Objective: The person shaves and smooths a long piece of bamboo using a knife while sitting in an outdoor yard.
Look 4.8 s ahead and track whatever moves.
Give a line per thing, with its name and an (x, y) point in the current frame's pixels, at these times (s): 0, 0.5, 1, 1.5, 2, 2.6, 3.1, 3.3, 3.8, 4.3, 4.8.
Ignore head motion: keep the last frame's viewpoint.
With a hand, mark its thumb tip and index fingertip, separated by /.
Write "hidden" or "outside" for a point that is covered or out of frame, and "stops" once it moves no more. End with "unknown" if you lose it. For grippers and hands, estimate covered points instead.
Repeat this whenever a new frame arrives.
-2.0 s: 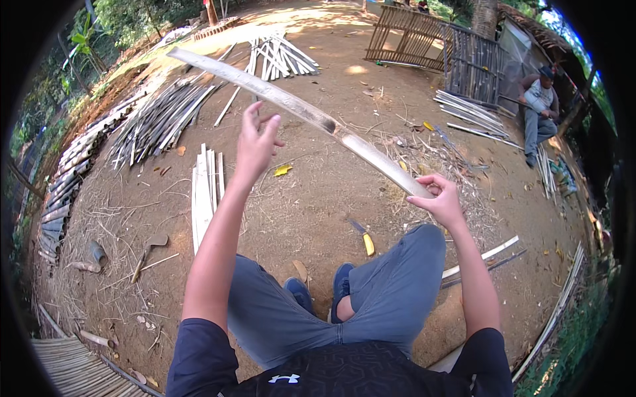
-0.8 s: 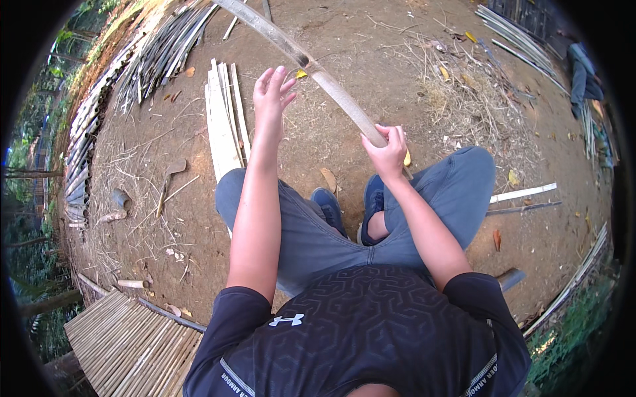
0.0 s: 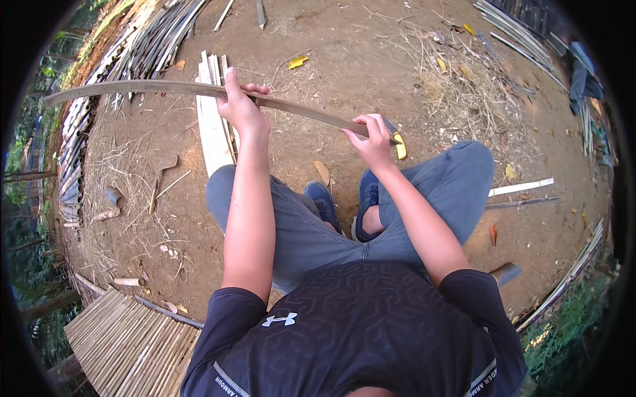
long bamboo strip: (221, 92) (232, 98) (244, 98) (230, 112) (234, 116) (236, 125) (240, 122) (238, 126) (236, 124) (245, 119) (245, 123)
yellow-handled knife: (396, 137) (396, 137) (393, 130) (379, 123) (328, 134) (331, 138) (339, 139) (337, 142) (335, 137) (344, 136) (347, 139)
left hand: (230, 68)/(239, 82) (215, 73)/(226, 83) (231, 74)/(237, 86) (216, 98)/(227, 97) (218, 102)/(226, 109) (215, 108)/(226, 117) (219, 105)/(226, 117) (212, 107)/(221, 116) (207, 108)/(218, 113) (210, 103)/(221, 109) (206, 107)/(219, 113)
right hand: (345, 129)/(356, 119) (336, 122)/(345, 108) (397, 142)/(405, 142) (371, 137)/(373, 145) (325, 157)/(331, 151) (325, 163)/(328, 152) (330, 160)/(335, 150) (333, 163)/(336, 153) (321, 163)/(331, 155) (331, 161)/(335, 156) (332, 161)/(336, 157)

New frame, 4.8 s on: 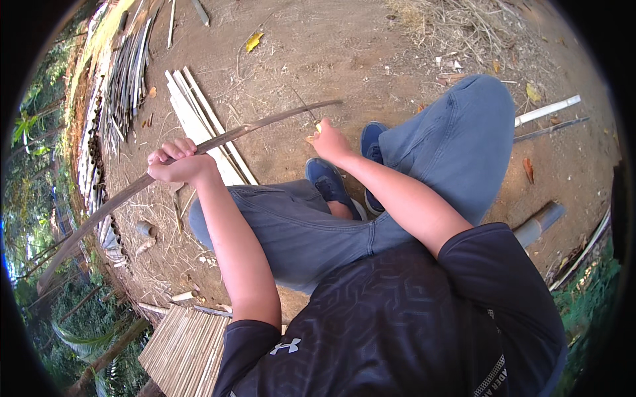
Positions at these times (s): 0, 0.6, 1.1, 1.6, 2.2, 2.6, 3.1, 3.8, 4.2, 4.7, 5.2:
long bamboo strip: (194, 152) (191, 153) (191, 154) (196, 143) (189, 137) (176, 147) (174, 144) (172, 153) (171, 154) (173, 152) (173, 158)
yellow-handled knife: (312, 116) (310, 117) (318, 117) (337, 120) (329, 88) (317, 89) (316, 91) (293, 98) (308, 90) (316, 89) (304, 92)
left hand: (151, 160)/(165, 158) (153, 160)/(164, 159) (152, 160)/(165, 158) (147, 154)/(162, 151) (135, 146)/(162, 145) (174, 124)/(184, 135) (177, 124)/(185, 135) (172, 137)/(177, 146) (174, 135)/(179, 144) (176, 135)/(181, 145) (175, 141)/(179, 149)
right hand: (319, 136)/(324, 128) (311, 129)/(321, 129) (320, 129)/(329, 128) (332, 131)/(338, 124) (342, 106)/(347, 101) (333, 106)/(336, 96) (335, 110)/(334, 99) (325, 111)/(319, 101) (331, 104)/(324, 94) (334, 105)/(327, 95) (325, 107)/(319, 99)

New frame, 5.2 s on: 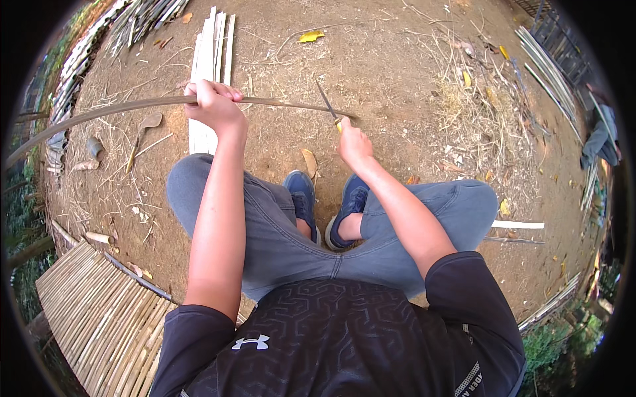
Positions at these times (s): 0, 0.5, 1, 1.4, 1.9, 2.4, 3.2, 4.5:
yellow-handled knife: (333, 113) (343, 118) (329, 113) (306, 116) (300, 118) (316, 120) (354, 123) (341, 119)
right hand: (343, 136)/(342, 126) (348, 139)/(347, 130) (341, 135)/(340, 127) (333, 144)/(331, 134) (330, 147)/(329, 136) (335, 142)/(335, 135) (349, 138)/(350, 132) (346, 140)/(346, 132)

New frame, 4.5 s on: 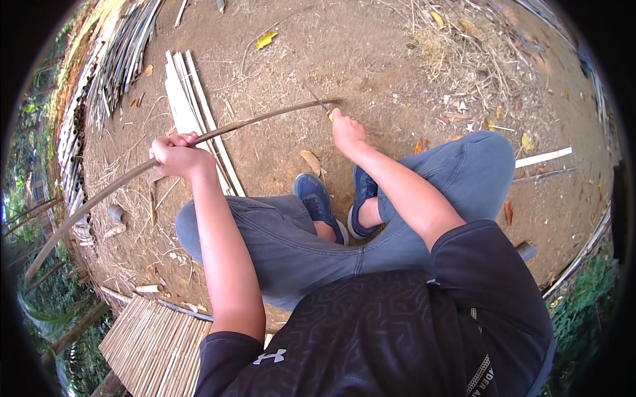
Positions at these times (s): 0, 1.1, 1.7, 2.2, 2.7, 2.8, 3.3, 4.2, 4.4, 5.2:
yellow-handled knife: (325, 108) (323, 105) (330, 108) (321, 107) (326, 109) (331, 110) (353, 114) (328, 108) (333, 107) (313, 109)
right hand: (338, 127)/(335, 119) (337, 121)/(335, 117) (343, 117)/(341, 112) (334, 120)/(332, 116) (343, 118)/(342, 116) (343, 118)/(342, 115) (353, 124)/(353, 121) (344, 118)/(343, 116) (348, 120)/(347, 117) (331, 130)/(331, 122)

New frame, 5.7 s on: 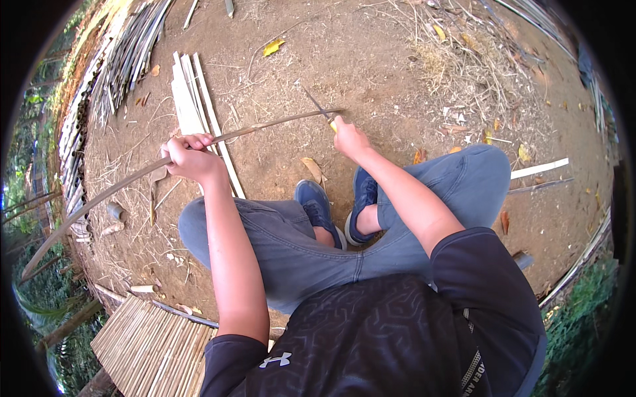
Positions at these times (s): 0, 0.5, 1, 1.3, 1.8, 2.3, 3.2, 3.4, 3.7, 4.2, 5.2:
long bamboo strip: (179, 156) (184, 148) (183, 152) (185, 151) (185, 149) (184, 147) (184, 153) (171, 149) (162, 145) (162, 150) (178, 133)
yellow-handled knife: (327, 117) (338, 113) (323, 113) (337, 116) (342, 113) (351, 118) (345, 112) (333, 106) (295, 120) (298, 129) (326, 121)
left hand: (178, 136)/(185, 147) (179, 132)/(181, 142) (178, 137)/(181, 145) (177, 136)/(180, 145) (178, 133)/(181, 144) (178, 133)/(181, 142) (173, 131)/(179, 143) (162, 121)/(178, 132) (158, 138)/(182, 126) (160, 135)/(186, 131) (175, 129)/(208, 121)
right hand: (347, 133)/(350, 127) (349, 129)/(349, 121) (338, 126)/(335, 122) (346, 123)/(344, 122) (351, 124)/(351, 124) (354, 124)/(354, 123) (357, 127)/(357, 122) (342, 124)/(345, 118) (310, 138)/(315, 128) (319, 141)/(320, 131) (338, 138)/(341, 128)

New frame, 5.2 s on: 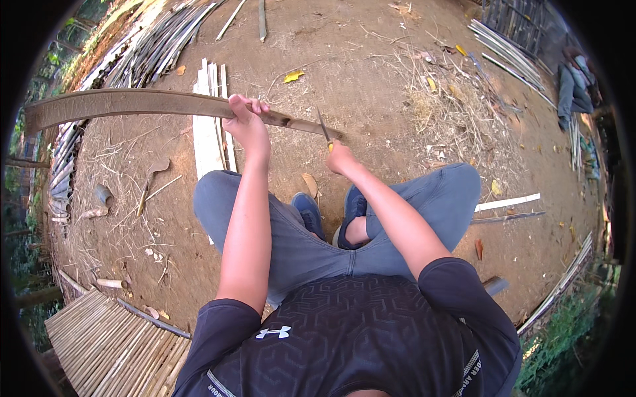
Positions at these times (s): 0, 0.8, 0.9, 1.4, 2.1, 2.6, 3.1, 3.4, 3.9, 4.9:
long bamboo strip: (224, 107) (204, 102) (216, 99) (206, 100) (282, 90) (375, 87) (369, 116) (338, 86) (304, 82) (262, 91)
yellow-handled knife: (327, 137) (375, 168) (375, 168) (375, 168) (375, 168) (375, 168) (375, 168) (375, 168) (375, 168) (375, 162)
left hand: (228, 100)/(246, 108) (230, 96)/(248, 102) (233, 94)/(250, 101) (224, 96)/(243, 103) (229, 85)/(246, 81) (221, 92)/(266, 72) (305, 104)/(303, 86) (322, 129)/(323, 91) (301, 103)/(298, 90) (250, 99)/(250, 98)
right hand: (332, 157)/(334, 151) (344, 156)/(361, 137) (325, 149)/(338, 123) (308, 136)/(313, 121) (388, 129)/(393, 109) (394, 106)/(396, 121) (368, 105)/(361, 117) (333, 79)/(329, 91) (299, 80)/(295, 82) (375, 170)/(387, 165)

